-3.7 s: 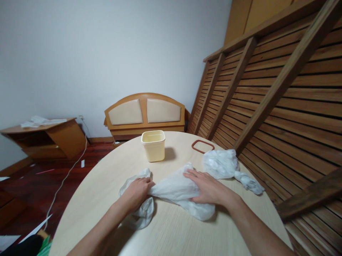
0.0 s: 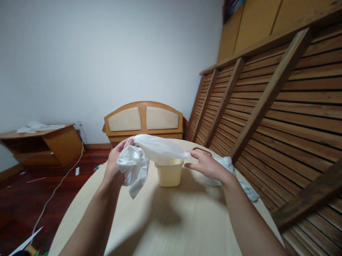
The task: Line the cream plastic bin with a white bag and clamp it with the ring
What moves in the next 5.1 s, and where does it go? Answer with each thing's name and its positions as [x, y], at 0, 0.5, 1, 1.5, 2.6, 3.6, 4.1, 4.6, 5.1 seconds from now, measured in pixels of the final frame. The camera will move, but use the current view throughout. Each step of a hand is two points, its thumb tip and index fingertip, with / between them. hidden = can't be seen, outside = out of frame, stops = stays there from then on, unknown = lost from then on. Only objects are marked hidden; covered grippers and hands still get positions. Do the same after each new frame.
white plastic bag: [149, 153] [147, 161] [153, 179] [156, 191] [172, 186] [177, 173] [169, 169] [169, 168] [171, 177]
left hand: [136, 140]/[135, 139] [143, 141]/[142, 140] [161, 152]/[161, 152] [165, 160]/[166, 156] [152, 163]/[150, 154] [150, 177]/[145, 165] [143, 148]/[141, 149] [149, 154]/[147, 154] [158, 164]/[146, 146]
right hand: [185, 165]/[182, 158] [176, 160]/[176, 162] [173, 178]/[174, 176] [170, 188]/[169, 185] [193, 173]/[187, 163] [194, 145]/[196, 147] [196, 147]/[198, 146] [190, 151]/[192, 151] [190, 153]/[186, 146]

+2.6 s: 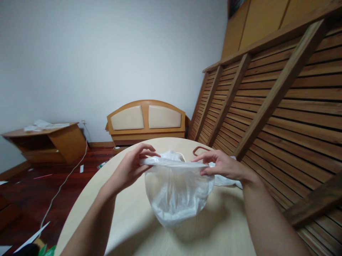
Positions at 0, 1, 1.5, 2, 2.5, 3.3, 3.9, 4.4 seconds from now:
white plastic bag: [176, 186] [181, 173] [173, 169] [172, 168] [175, 176] [174, 182] [174, 184] [174, 181]
cream plastic bin: [176, 171] [176, 171] hidden hidden hidden [172, 182] stops
left hand: [156, 162]/[154, 153] [154, 176]/[149, 164] [147, 147]/[145, 147] [153, 153]/[151, 153] [162, 164]/[150, 145] unknown
right hand: [198, 173]/[191, 163] [199, 144]/[200, 146] [200, 146]/[202, 145] [194, 150]/[196, 150] [194, 152]/[189, 145] [179, 197]/[183, 165] [178, 193]/[186, 162] [181, 190]/[188, 163]

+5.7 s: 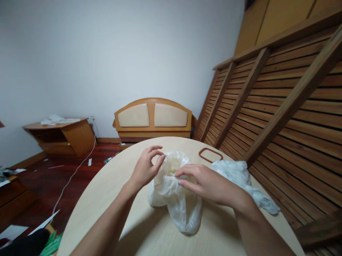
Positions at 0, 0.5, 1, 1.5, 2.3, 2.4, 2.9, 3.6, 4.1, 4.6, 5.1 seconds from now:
white plastic bag: [174, 192] [180, 194] [181, 197] [181, 202] [183, 203] [183, 203] [182, 206] [180, 205] [178, 206] [177, 200] [177, 200]
cream plastic bin: [172, 181] [178, 181] [176, 184] [175, 188] [177, 185] [177, 183] [174, 186] [173, 184] [170, 185] [168, 182] [168, 181]
left hand: [164, 158]/[165, 159] [167, 164]/[171, 159] [171, 168]/[171, 163] [167, 166]/[163, 174] [170, 174]/[169, 163] [169, 172]/[170, 168] [173, 168]/[174, 160] [164, 164]/[165, 167] [168, 165]/[170, 163] [161, 161]/[162, 160] [162, 162]/[163, 164]
right hand: [178, 182]/[173, 178] [188, 164]/[186, 157] [187, 165]/[184, 164] [187, 167]/[185, 167] [183, 161]/[179, 163] [184, 160]/[180, 162] [178, 164]/[174, 164] [182, 162]/[177, 158] [178, 164]/[173, 157] [184, 166]/[181, 164] [182, 161]/[177, 166]

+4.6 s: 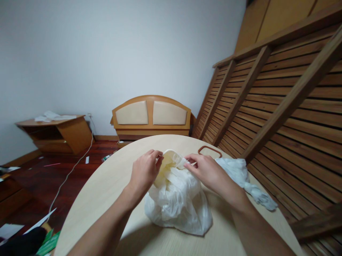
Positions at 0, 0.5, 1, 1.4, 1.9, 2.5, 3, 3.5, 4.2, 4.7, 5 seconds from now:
white plastic bag: [178, 198] [177, 197] [176, 200] [173, 199] [175, 193] [179, 193] [180, 194] [179, 194] [169, 181] [169, 179] [167, 177]
cream plastic bin: [168, 179] [169, 179] [168, 183] [166, 181] [168, 179] [168, 178] [168, 178] [171, 179] [162, 167] [161, 163] [161, 163]
left hand: [161, 158]/[162, 157] [162, 160]/[163, 162] [167, 162]/[168, 150] [159, 157]/[161, 158] [157, 154]/[157, 155] [157, 154]/[158, 155] [157, 153]/[158, 155] [160, 155]/[161, 157] [149, 149]/[149, 152] stops
right hand: [184, 164]/[182, 161] [182, 159]/[178, 163] [178, 160]/[174, 162] [181, 156]/[177, 151] [191, 165]/[182, 156] [191, 162]/[187, 162] [190, 162]/[184, 161] [193, 155]/[190, 156] [181, 171]/[175, 162] [181, 162]/[191, 158] [183, 166]/[185, 157]

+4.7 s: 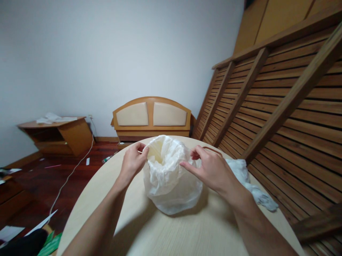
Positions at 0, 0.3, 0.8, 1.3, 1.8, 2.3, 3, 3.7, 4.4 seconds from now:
white plastic bag: [170, 179] [168, 178] [168, 178] [167, 183] [170, 186] [173, 188] [178, 198] [178, 199] [181, 175]
cream plastic bin: [162, 164] [162, 164] [164, 165] [165, 168] [173, 173] [172, 174] [178, 184] [177, 184] [176, 175]
left hand: [148, 147]/[147, 151] [150, 148]/[148, 153] [150, 150]/[150, 153] [153, 152]/[152, 155] [163, 159]/[162, 160] [164, 160]/[164, 161] [170, 170]/[173, 171] [170, 168]/[173, 169] [162, 161]/[166, 163]
right hand: [181, 163]/[191, 159] [184, 166]/[186, 157] [187, 172]/[188, 168] [176, 184]/[175, 181] [173, 177]/[176, 172] [176, 176]/[173, 177] [183, 182]/[177, 182] [178, 186]/[173, 186] [160, 189]/[168, 183]

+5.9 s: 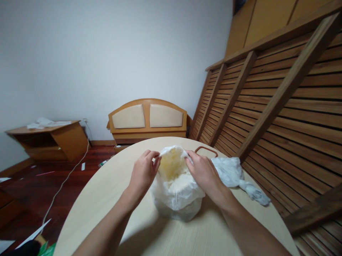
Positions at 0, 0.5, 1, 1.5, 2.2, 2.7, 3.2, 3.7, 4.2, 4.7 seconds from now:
white plastic bag: [177, 189] [179, 198] [180, 199] [179, 201] [180, 201] [181, 202] [183, 200] [184, 197] [181, 194] [180, 194]
cream plastic bin: [174, 176] [171, 186] [173, 187] [172, 187] [171, 187] [173, 188] [175, 187] [176, 186] [173, 184] [173, 184]
left hand: [160, 158]/[160, 160] [166, 164]/[169, 159] [167, 168]/[169, 157] [159, 166]/[163, 162] [162, 165]/[166, 165] [165, 165]/[170, 165] [166, 166]/[172, 160] [167, 171]/[170, 160] [165, 164]/[167, 163] [164, 168]/[168, 160]
right hand: [188, 158]/[184, 155] [181, 167]/[173, 163] [180, 167]/[171, 161] [181, 167]/[174, 167] [183, 168]/[178, 171] [178, 167]/[171, 164] [179, 165]/[175, 165] [182, 165]/[179, 165] [182, 162]/[180, 160] [183, 161]/[180, 160]

